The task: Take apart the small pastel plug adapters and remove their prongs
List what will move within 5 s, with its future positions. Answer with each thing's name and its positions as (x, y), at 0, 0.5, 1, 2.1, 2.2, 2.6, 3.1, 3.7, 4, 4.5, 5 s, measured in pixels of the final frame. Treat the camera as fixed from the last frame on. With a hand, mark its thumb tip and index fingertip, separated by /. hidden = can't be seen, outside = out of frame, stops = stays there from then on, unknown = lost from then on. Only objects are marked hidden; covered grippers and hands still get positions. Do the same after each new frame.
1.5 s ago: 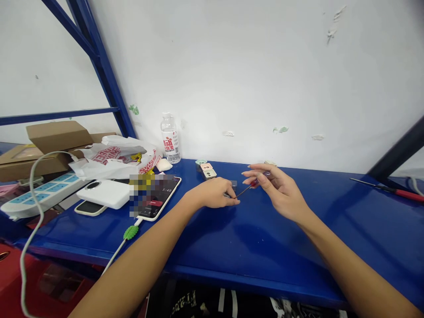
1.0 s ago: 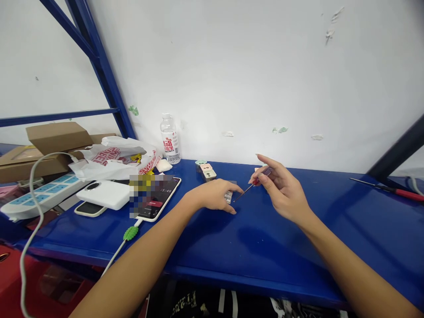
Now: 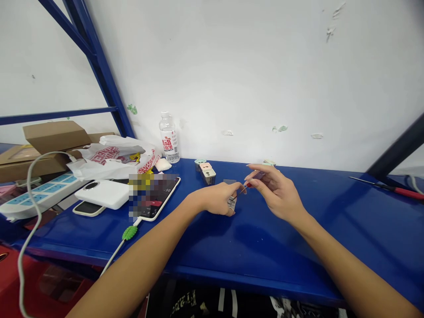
small red and purple screwdriver: (249, 184) (251, 186) (249, 186) (254, 184) (254, 184) (260, 184) hidden hidden hidden (283, 217) (282, 217)
cream plug adapter with dark casing: (231, 200) (231, 200) (230, 199) (232, 197) (231, 196) (231, 183) (234, 183) (243, 178) (243, 179) (244, 187) (242, 191)
left hand: (233, 215)/(244, 195) (234, 215)/(243, 196) (234, 215)/(243, 196) (238, 211)/(244, 194) (238, 211)/(244, 194) (243, 188)/(239, 184) (233, 172)/(237, 168) (244, 181)/(240, 167) (247, 190)/(245, 173) (233, 192)/(232, 185) (232, 201)/(235, 186)
right hand: (252, 181)/(247, 168) (253, 184)/(244, 168) (253, 183)/(247, 160) (250, 182)/(257, 184) (252, 179)/(259, 181) (265, 164)/(262, 175) (232, 190)/(237, 194) (246, 175)/(243, 183) (245, 174)/(248, 177) (248, 179)/(250, 184) (246, 182)/(247, 187)

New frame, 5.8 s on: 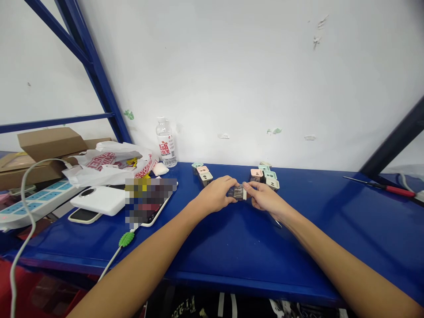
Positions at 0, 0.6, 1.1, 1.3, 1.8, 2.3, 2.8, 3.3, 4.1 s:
cream plug adapter with dark casing: (239, 192) (237, 192) (228, 185) (221, 179) (215, 177) stops
pale green plug adapter: (273, 185) (273, 185) (270, 186) (269, 187) (261, 189) (238, 197) (249, 190) (242, 193) (239, 192)
left hand: (235, 202)/(239, 189) (238, 203)/(238, 189) (232, 193)/(233, 180) (225, 189)/(223, 175) (218, 186)/(215, 174) (234, 215)/(235, 190) (234, 206)/(233, 198) (233, 197)/(234, 197) (222, 197)/(220, 188)
right hand: (242, 182)/(242, 190) (239, 183)/(237, 189) (259, 173)/(264, 177) (266, 176)/(280, 177) (254, 193)/(265, 187) (234, 206)/(239, 198) (245, 198)/(250, 192) (248, 199)/(242, 184) (239, 211)/(235, 206)

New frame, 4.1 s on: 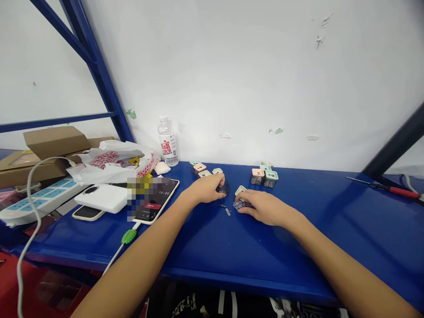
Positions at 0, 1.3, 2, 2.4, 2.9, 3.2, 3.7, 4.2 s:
pale green plug adapter: (240, 191) (237, 193) (236, 188) (233, 178) (233, 178) (236, 180) stops
clear plastic insert: (239, 204) (252, 201) (250, 198) (248, 197) (248, 186) (247, 185) (241, 186) (241, 185)
left hand: (224, 196)/(222, 187) (237, 198)/(245, 192) (238, 194)/(243, 186) (236, 179)/(242, 173) (235, 174)/(237, 173) (238, 176)/(242, 170) (242, 177)/(243, 179) (242, 177)/(243, 179)
right hand: (240, 210)/(237, 205) (253, 206)/(255, 203) (251, 201)/(247, 193) (246, 203)/(245, 197) (245, 191)/(243, 187) (244, 183)/(246, 191) (239, 189)/(243, 198) (238, 188)/(243, 198)

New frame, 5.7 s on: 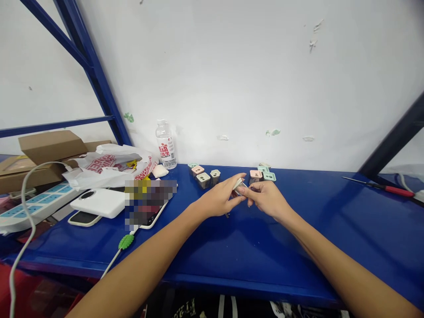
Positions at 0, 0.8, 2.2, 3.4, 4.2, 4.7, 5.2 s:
pale green plug adapter: (238, 185) (239, 187) (223, 179) (203, 193) stops
small metal prong: (220, 208) (220, 208) (220, 208) (222, 210) (228, 212) (230, 214) (232, 216)
left hand: (244, 199)/(247, 176) (243, 199)/(247, 180) (236, 188)/(228, 175) (214, 208)/(209, 200) stops
right hand: (237, 188)/(249, 203) (238, 189)/(248, 205) (247, 178)/(245, 183) (224, 209)/(224, 210) (230, 210)/(229, 212) (232, 208)/(228, 211) (238, 222)/(232, 215)

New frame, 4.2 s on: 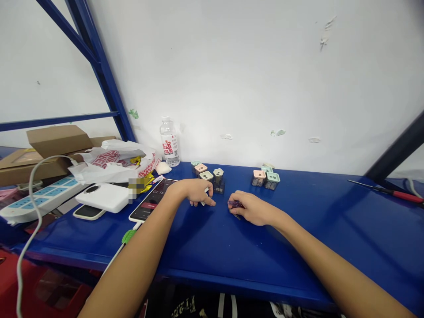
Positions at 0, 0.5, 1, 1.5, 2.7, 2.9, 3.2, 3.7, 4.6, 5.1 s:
pale green plug adapter: (207, 193) (206, 192) (206, 193) (206, 193) (231, 183) (234, 198) (235, 189) (238, 182) (237, 185) (229, 183)
small metal prong: (231, 211) (233, 213) (235, 215) (235, 216) (249, 181) (248, 182) (245, 184) hidden hidden hidden
left hand: (216, 207)/(211, 199) (216, 207)/(211, 199) (215, 207)/(210, 199) (214, 206)/(210, 200) (235, 179)/(239, 180) (242, 189)/(243, 196) (243, 180)/(243, 188) (243, 193)/(246, 177) (239, 196)/(246, 180) (232, 192)/(232, 182)
right hand: (233, 209)/(232, 211) (235, 208)/(231, 210) (241, 221)/(235, 214) (240, 222)/(238, 217) (250, 177)/(254, 181) (248, 180)/(251, 184) (246, 184)/(247, 185) (246, 183)/(247, 178) (242, 183)/(247, 183) (253, 173)/(254, 184)

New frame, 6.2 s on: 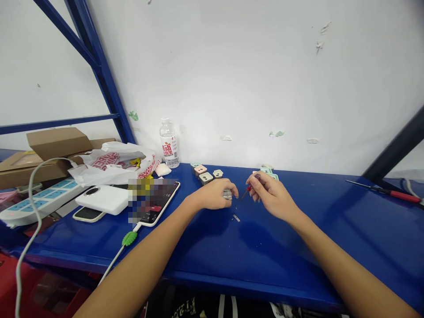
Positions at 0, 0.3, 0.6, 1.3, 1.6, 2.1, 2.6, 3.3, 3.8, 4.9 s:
small red and purple screwdriver: (250, 187) (256, 180) (257, 179) (257, 180) (257, 180) (257, 180) (253, 186) (248, 188) (250, 190) (244, 189)
pale green plug adapter: (227, 194) (227, 195) (227, 194) (227, 195) (227, 195) (231, 199) (232, 201) (233, 203) stops
left hand: (229, 203)/(238, 199) (242, 209)/(240, 202) (242, 201)/(239, 202) (240, 200)/(237, 203) (241, 199)/(236, 202) (233, 209)/(246, 192) (233, 210)/(246, 192) (234, 212)/(244, 195) (233, 213)/(244, 195) (232, 213)/(241, 196)
right hand: (250, 178)/(248, 186) (265, 168)/(257, 176) (265, 168)/(257, 175) (264, 170)/(257, 176) (261, 171)/(257, 177) (265, 171)/(260, 177) (255, 180)/(251, 184) (248, 189)/(242, 167) (244, 194)/(238, 178) (247, 193)/(234, 181)

